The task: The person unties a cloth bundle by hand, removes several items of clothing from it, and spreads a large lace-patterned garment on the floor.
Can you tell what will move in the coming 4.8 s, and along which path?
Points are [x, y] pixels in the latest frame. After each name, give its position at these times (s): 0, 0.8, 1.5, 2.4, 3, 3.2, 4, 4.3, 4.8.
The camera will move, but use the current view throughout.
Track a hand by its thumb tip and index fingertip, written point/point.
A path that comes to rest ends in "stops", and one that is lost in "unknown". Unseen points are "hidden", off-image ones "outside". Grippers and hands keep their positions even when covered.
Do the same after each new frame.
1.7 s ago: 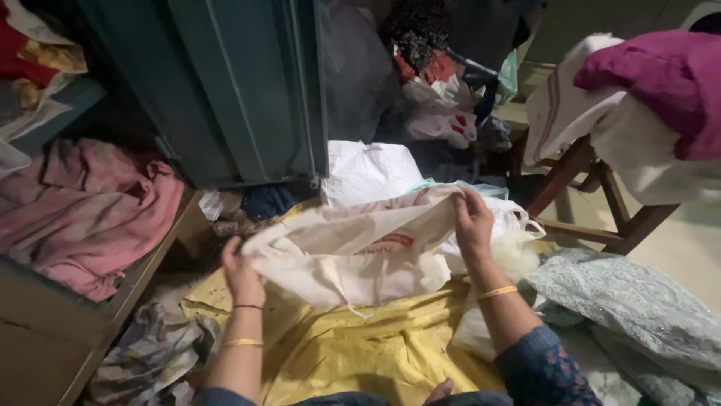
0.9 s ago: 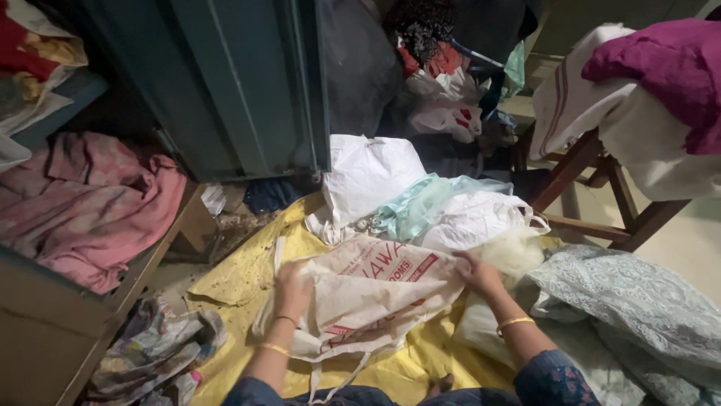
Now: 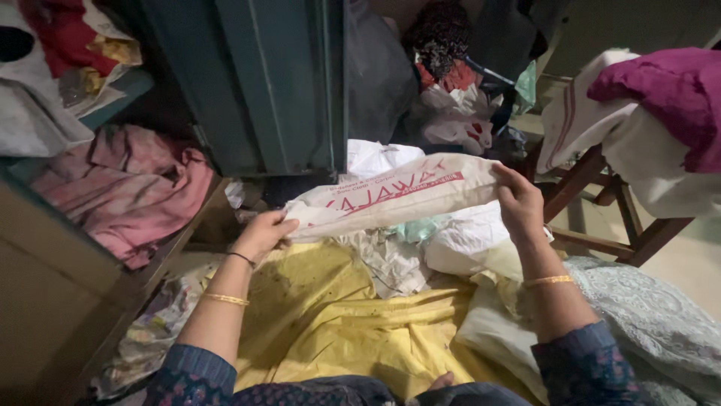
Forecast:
cream cloth bag with red lettering: [392, 196] [352, 226] [375, 211] [375, 297] [398, 255] [405, 256] [375, 241] [352, 243] [349, 225]
left hand: [292, 215]/[293, 217] [255, 175]/[247, 168] [248, 178]/[247, 163] [354, 225]/[367, 219] [337, 283]/[343, 297] [352, 275]/[364, 284] [269, 190]/[290, 189] [249, 173]/[277, 173] [233, 153]/[255, 153]
right hand: [500, 186]/[496, 167] [486, 175]/[485, 164] [523, 164]/[522, 155] [381, 244]/[374, 207] [424, 173]/[420, 178] [435, 169]/[427, 173] [490, 185]/[482, 178] [460, 212]/[454, 203] [470, 182]/[474, 170]

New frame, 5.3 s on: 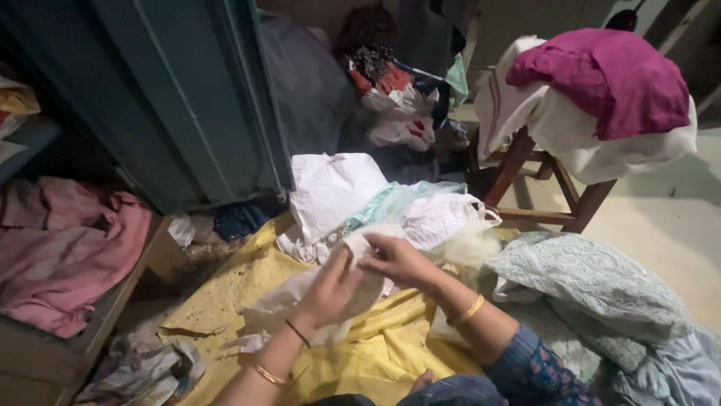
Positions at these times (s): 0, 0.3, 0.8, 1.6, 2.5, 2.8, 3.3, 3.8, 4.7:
cream cloth bag with red lettering: [327, 291] [334, 282] [365, 293] [343, 269] [339, 305] [330, 293] [335, 273] [314, 236] [310, 255]
left hand: [357, 273]/[352, 245] [353, 305]/[345, 289] [324, 301]/[315, 267] [261, 261]/[240, 232] [268, 275]/[265, 274] [280, 243]/[274, 244] [234, 254]/[231, 238] [167, 245]/[166, 220] [188, 267]/[191, 242]
right hand: [359, 262]/[359, 240] [408, 231]/[403, 221] [434, 233]/[421, 231] [448, 243]/[449, 229] [372, 371]/[358, 359] [353, 364]/[336, 344] [423, 223]/[414, 205] [436, 198]/[425, 181] [418, 212]/[403, 190]

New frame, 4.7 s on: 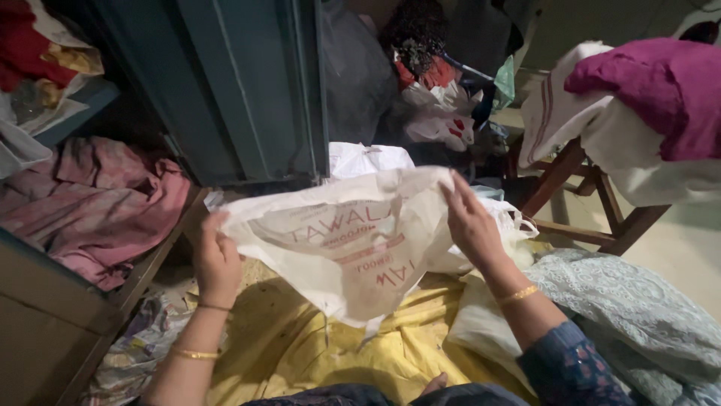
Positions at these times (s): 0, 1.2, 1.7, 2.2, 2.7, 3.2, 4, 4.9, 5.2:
cream cloth bag with red lettering: [344, 242] [348, 283] [352, 276] stops
pale green lace garment: hidden hidden [626, 298] [621, 295] [671, 281] [471, 250] [419, 252] [404, 257] [388, 260]
left hand: [225, 239]/[229, 215] [271, 314]/[277, 308] [341, 311]/[347, 301] [349, 323]/[354, 310] [384, 297]/[392, 288] [383, 304]/[380, 294] [335, 269]/[327, 251] [390, 292]/[395, 291] [338, 295]/[340, 282]
right hand: [456, 212]/[444, 188] [447, 303]/[434, 283] [576, 303]/[595, 264] [682, 353]/[719, 323] [567, 275]/[568, 251] [447, 318]/[441, 291] [485, 255]/[502, 222] [401, 298]/[399, 278] [391, 313]/[378, 278]

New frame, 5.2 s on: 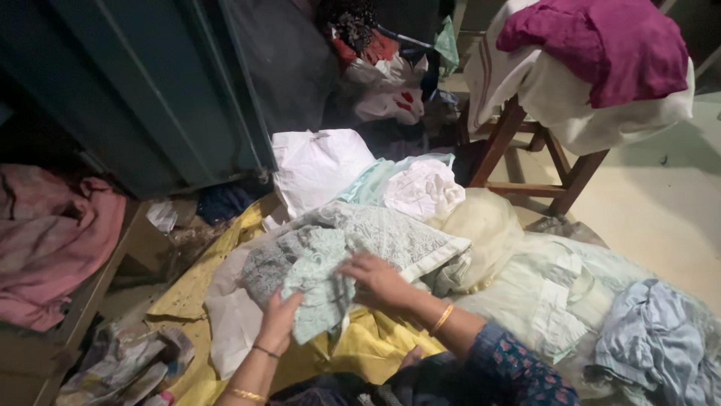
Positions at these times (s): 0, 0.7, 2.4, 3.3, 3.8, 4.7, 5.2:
pale green lace garment: [344, 254] [345, 257] [385, 253] [394, 241] [394, 241] [400, 245] [401, 239]
left hand: [302, 294]/[304, 281] [272, 291]/[273, 281] [130, 274]/[116, 268] [296, 313]/[284, 282] [337, 282]/[339, 257] [320, 295]/[323, 290] [305, 305]/[307, 290]
right hand: [356, 304]/[338, 272] [397, 253]/[400, 232] [549, 282]/[540, 264] [608, 198]/[597, 179] [608, 177]/[593, 159] [526, 277]/[543, 252] [560, 275]/[563, 261]

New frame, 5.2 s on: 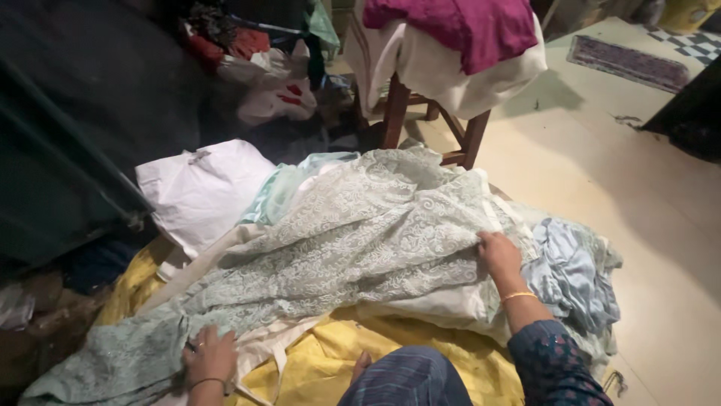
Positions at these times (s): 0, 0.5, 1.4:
pale green lace garment: [327, 248] [346, 256] [357, 249]
left hand: [236, 351]/[235, 332] [233, 363]/[228, 338] [300, 262]/[277, 232]
right hand: [481, 245]/[480, 231] [537, 290]/[525, 274] [451, 252]/[447, 245]

